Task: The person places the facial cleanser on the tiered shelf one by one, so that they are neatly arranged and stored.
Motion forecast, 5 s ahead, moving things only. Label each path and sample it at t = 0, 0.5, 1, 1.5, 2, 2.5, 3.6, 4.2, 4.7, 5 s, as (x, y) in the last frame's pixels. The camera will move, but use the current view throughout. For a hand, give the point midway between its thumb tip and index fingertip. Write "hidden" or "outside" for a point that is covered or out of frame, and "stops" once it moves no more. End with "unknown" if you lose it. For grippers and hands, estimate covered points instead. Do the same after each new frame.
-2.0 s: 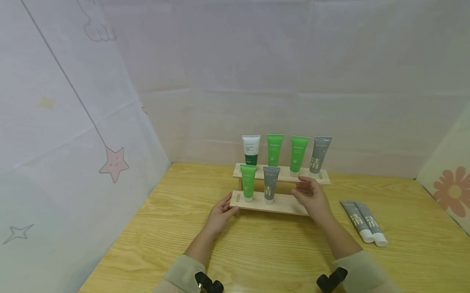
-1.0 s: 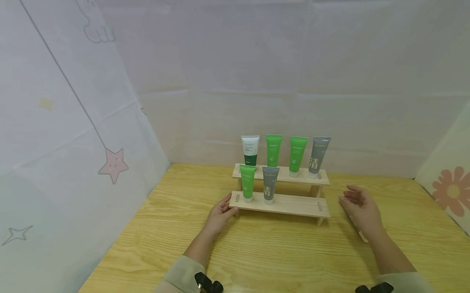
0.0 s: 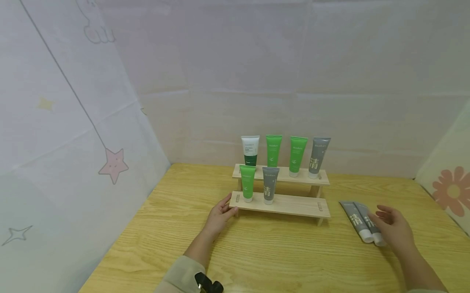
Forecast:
gray facial cleanser tube: (369, 223) (369, 223) (369, 223) (371, 223) (377, 211) (374, 201) (343, 184) (321, 182) (305, 182) (298, 184)
right hand: (368, 210) (369, 213) (366, 216) (367, 217) (375, 207) (369, 198) (339, 180) (318, 179) (302, 181) (296, 182)

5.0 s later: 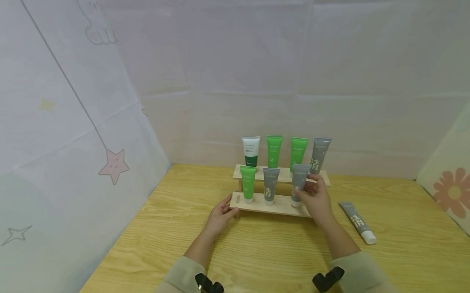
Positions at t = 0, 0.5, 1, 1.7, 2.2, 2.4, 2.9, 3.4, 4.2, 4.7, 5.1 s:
gray facial cleanser tube: (358, 222) (358, 222) (358, 222) (358, 222) (358, 222) (358, 222) (358, 222) (358, 222) (359, 222) (359, 221) (363, 212)
right hand: (296, 183) (291, 185) (292, 186) (313, 185) (334, 187) (341, 190) (353, 200) (357, 210) (352, 214) (351, 215) (358, 207)

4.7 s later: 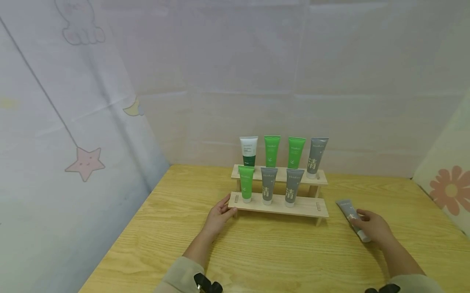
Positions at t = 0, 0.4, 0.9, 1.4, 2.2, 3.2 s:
gray facial cleanser tube: (353, 220) (356, 211) (361, 201) (357, 194) (339, 185) (321, 186)
right hand: (349, 213) (355, 205) (356, 199) (351, 191) (334, 185) (317, 186)

